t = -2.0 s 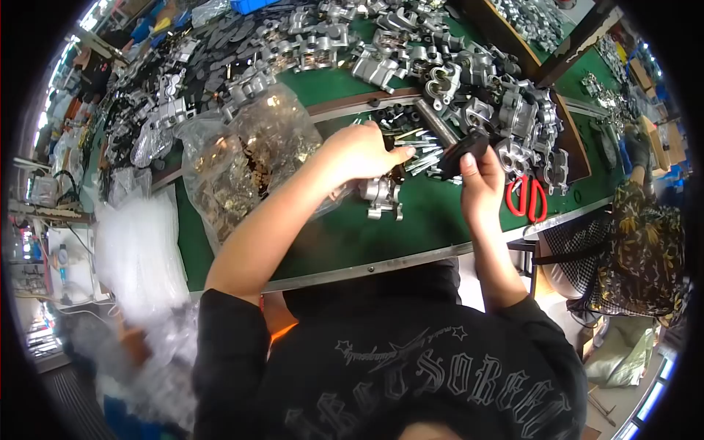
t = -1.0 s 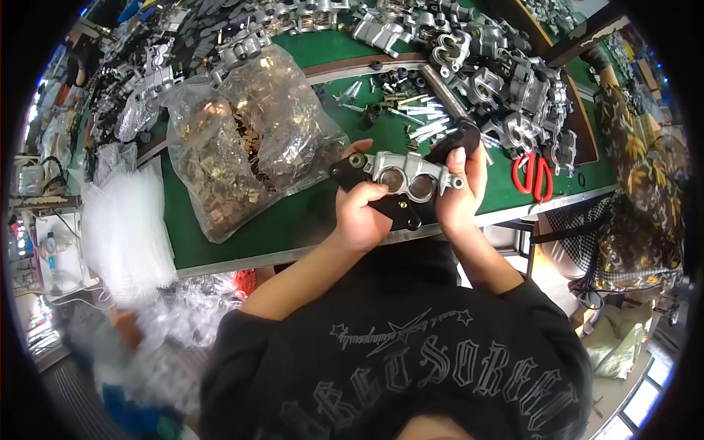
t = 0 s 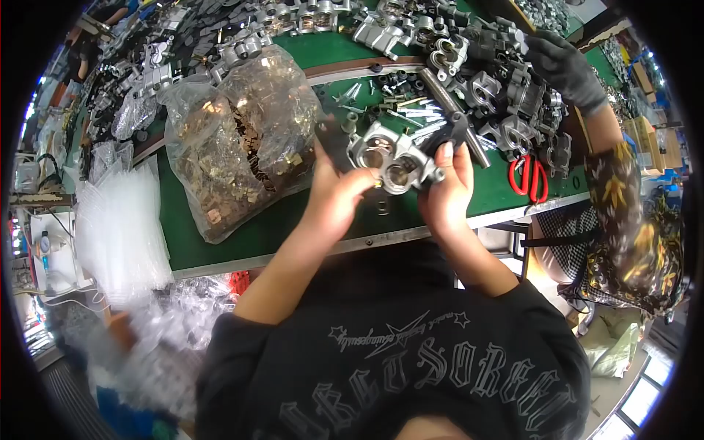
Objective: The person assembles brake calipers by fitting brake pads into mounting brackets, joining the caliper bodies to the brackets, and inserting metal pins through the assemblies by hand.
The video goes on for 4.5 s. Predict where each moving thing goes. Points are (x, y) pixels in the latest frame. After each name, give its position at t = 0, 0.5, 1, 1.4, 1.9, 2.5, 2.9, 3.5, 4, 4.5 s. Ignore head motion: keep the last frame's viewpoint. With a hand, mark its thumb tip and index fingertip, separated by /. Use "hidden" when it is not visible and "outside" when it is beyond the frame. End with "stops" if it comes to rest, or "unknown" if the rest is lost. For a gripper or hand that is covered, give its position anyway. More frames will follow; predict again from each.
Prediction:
silver brake caliper with black bracket: (387, 161) (377, 197) (382, 194) (358, 175) (359, 201) (372, 197) (366, 177) (382, 173) stops
pair of black brake pads: (444, 134) (460, 160) (391, 186) (365, 196) (355, 194) (370, 197) (366, 174) (392, 175) (384, 181) (393, 180)
left hand: (372, 171)/(351, 121) (390, 165)/(387, 151) (411, 145)/(401, 158) (372, 214)/(340, 152) (375, 229)/(346, 165) (363, 225)/(345, 173) (354, 204)/(330, 144) (370, 189)/(378, 166) (362, 197)/(376, 176) (375, 198)/(384, 182)
right hand: (447, 146)/(436, 132) (457, 170)/(456, 144) (409, 202)/(396, 181) (387, 198)/(368, 183) (381, 191)/(355, 177) (424, 146)/(389, 161) (404, 132)/(397, 141) (406, 135)/(395, 148) (395, 140)/(390, 149) (402, 134)/(391, 145)

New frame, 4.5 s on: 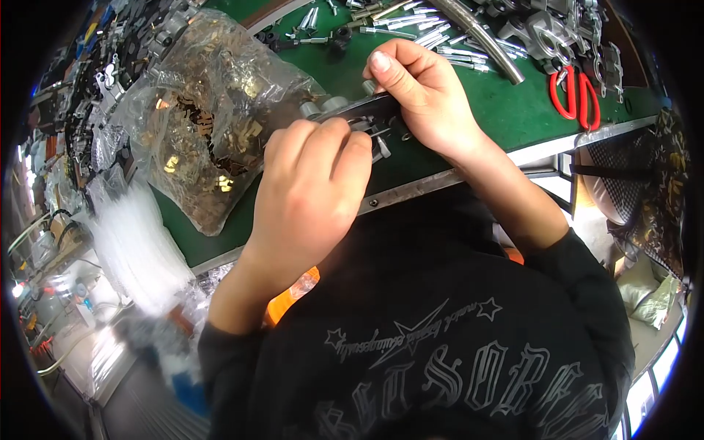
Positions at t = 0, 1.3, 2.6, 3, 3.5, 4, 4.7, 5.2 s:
silver brake caliper with black bracket: (354, 121) (340, 130) (341, 126) (344, 115) (327, 114) (308, 133) (307, 119) (316, 116)
pair of black brake pads: (372, 129) (349, 138) (338, 128) (346, 129) (330, 130) (314, 150) (315, 128) (320, 122)
left hand: (351, 160)/(357, 137) (318, 175)/(324, 145) (337, 153)/(297, 95) (327, 152)/(314, 117) (323, 149)/(294, 131) (294, 176)/(272, 167) (282, 149)/(279, 138) (322, 167)/(291, 142)
right hand: (368, 58)/(362, 76) (360, 54)/(358, 75) (407, 117)/(394, 108) (408, 120)/(406, 113) (371, 98)/(361, 83) (335, 118)/(337, 108) (331, 77)/(337, 87) (338, 80)/(345, 87)

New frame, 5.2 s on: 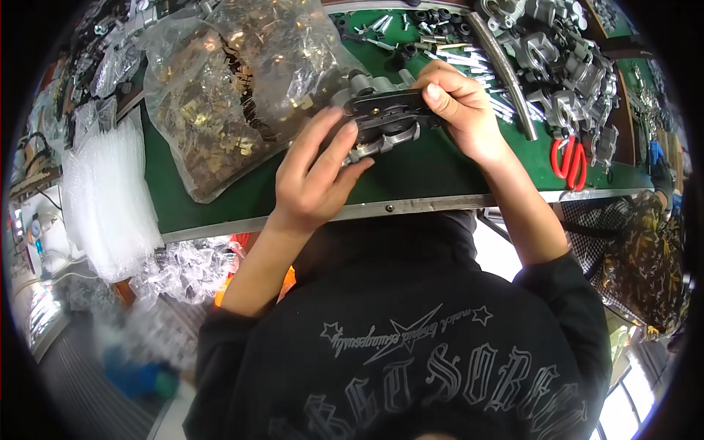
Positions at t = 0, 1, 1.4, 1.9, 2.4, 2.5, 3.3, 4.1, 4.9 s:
silver brake caliper with black bracket: (383, 112) (391, 99) (397, 94) (370, 121) (367, 128) (372, 130) (360, 143) (359, 125) (361, 113)
pair of black brake pads: (385, 119) (393, 103) (403, 101) (353, 156) (332, 147) (336, 149) (337, 151) (351, 140) (354, 129)
left hand: (365, 160)/(356, 126) (367, 127)/(379, 110) (371, 132)/(383, 106) (356, 182)/(350, 140) (366, 145)/(347, 119) (371, 151)/(348, 123) (367, 160)/(346, 135) (338, 125)/(346, 108) (317, 113)/(353, 100)
right hand: (418, 89)/(414, 97) (412, 89)/(419, 76) (401, 124)/(390, 62) (385, 166)/(401, 86) (389, 197)/(405, 77) (394, 184)/(398, 79) (389, 166)/(354, 104) (437, 171)/(396, 79) (422, 158)/(428, 65)

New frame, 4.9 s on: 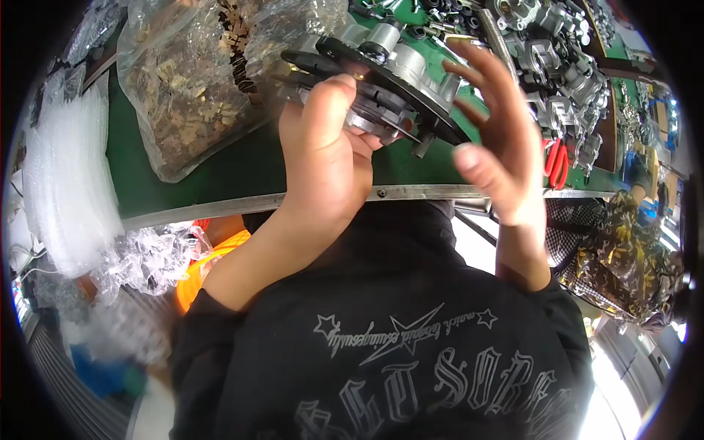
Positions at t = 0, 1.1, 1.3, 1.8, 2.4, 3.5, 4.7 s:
silver brake caliper with black bracket: (380, 86) (381, 85) (385, 85) (388, 83) (377, 86) (398, 150) (376, 145)
pair of black brake pads: (368, 102) (331, 103) (335, 102) (373, 103) (368, 105) (349, 111) (327, 112)
left hand: (330, 78)/(370, 71) (356, 96)/(357, 69) (352, 99)/(370, 72) (338, 82)/(366, 72) (342, 91)/(369, 69) (380, 131)/(370, 86) (358, 152)/(360, 98)
right hand: (454, 143)/(468, 49) (399, 108)/(407, 88) (403, 110)/(411, 87) (575, 95)/(500, 18) (538, 66)/(442, 52) (370, 96)/(338, 53) (472, 55)/(471, 47)

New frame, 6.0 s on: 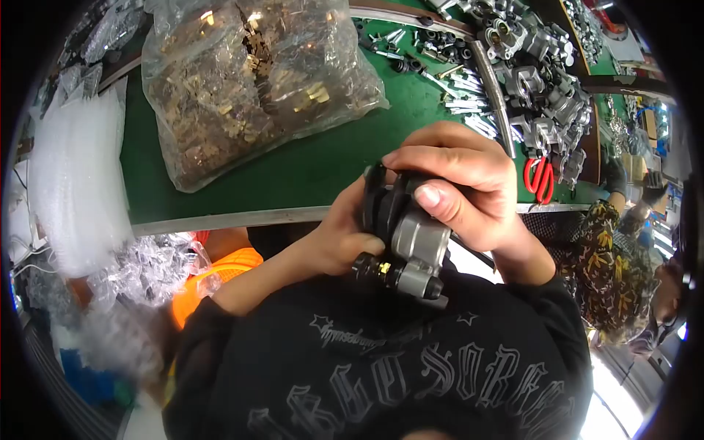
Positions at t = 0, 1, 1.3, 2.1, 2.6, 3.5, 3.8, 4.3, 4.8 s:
silver brake caliper with black bracket: (411, 242) (407, 239) (405, 237) (395, 233) (389, 230) (415, 253) (410, 253) (411, 259) (413, 243)
pair of black brake pads: (378, 202) (378, 192) (378, 193) (368, 192) (358, 190) (382, 215) (382, 214) (380, 236) (382, 220)
dark bolt with washers: hidden hidden hidden (437, 225) (428, 220) (452, 230) (452, 234) (447, 239) (442, 218)
silver metal pins: hidden hidden hidden hidden hidden (465, 221) (459, 222) (452, 227) (462, 206)
left hand: (385, 246)/(410, 178) (375, 202)/(425, 203) (372, 211)/(424, 203) (363, 213)/(404, 190) (352, 212)/(390, 186) (387, 263)/(407, 201) (361, 193)/(407, 209) (387, 196)/(410, 217) (372, 216)/(406, 202)
right hand: (421, 203)/(393, 164) (403, 181)/(393, 166) (422, 188)/(391, 165) (446, 79)/(450, 72) (474, 91)/(459, 66) (484, 231)/(492, 223) (475, 247)/(490, 226) (467, 244)/(479, 236) (478, 220)/(483, 204)

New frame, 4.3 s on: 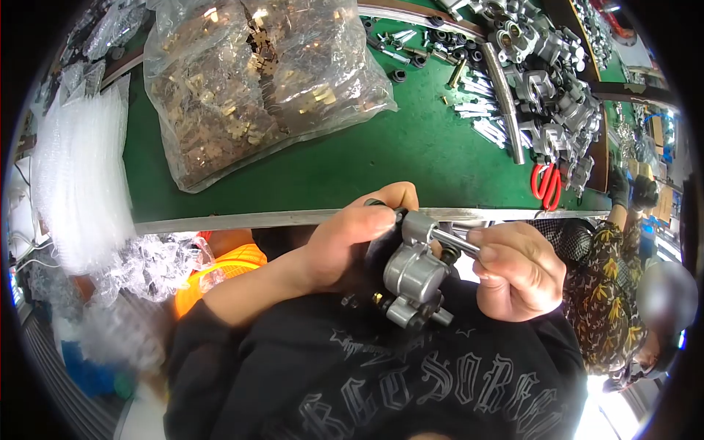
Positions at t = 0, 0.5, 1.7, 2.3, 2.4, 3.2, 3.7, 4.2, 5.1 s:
silver brake caliper with black bracket: (411, 273) (414, 258) (403, 247) (398, 254) (399, 252) (405, 259) (399, 250) (404, 254) (426, 257)
pair of black brake pads: (381, 249) (383, 234) (375, 240) (365, 224) (364, 219) (370, 244) (384, 254) (378, 265) (392, 229)
dark bolt with washers: (450, 254) (446, 234) (425, 206) (423, 214) (422, 210) (430, 221) (417, 205) (418, 214) hidden
silver metal pins: (455, 242) (467, 220) (450, 225) (438, 234) (435, 228) (444, 243) (453, 240) (432, 231) (449, 229)
left hand: (388, 210)/(412, 228) (371, 233)/(409, 213) (369, 273)/(394, 201) (366, 235)/(389, 212) (362, 224)/(388, 208) (374, 270)/(396, 216) (399, 303)/(399, 211) (379, 229)/(397, 219) (401, 242)/(413, 227)
right hand: (470, 260)/(483, 253) (483, 235)/(489, 220) (470, 241)/(468, 222) (460, 246)/(456, 238) (446, 246)/(448, 228) (465, 245)/(464, 237) (463, 240)/(458, 234) (444, 241)/(441, 234) (457, 235)/(455, 231)

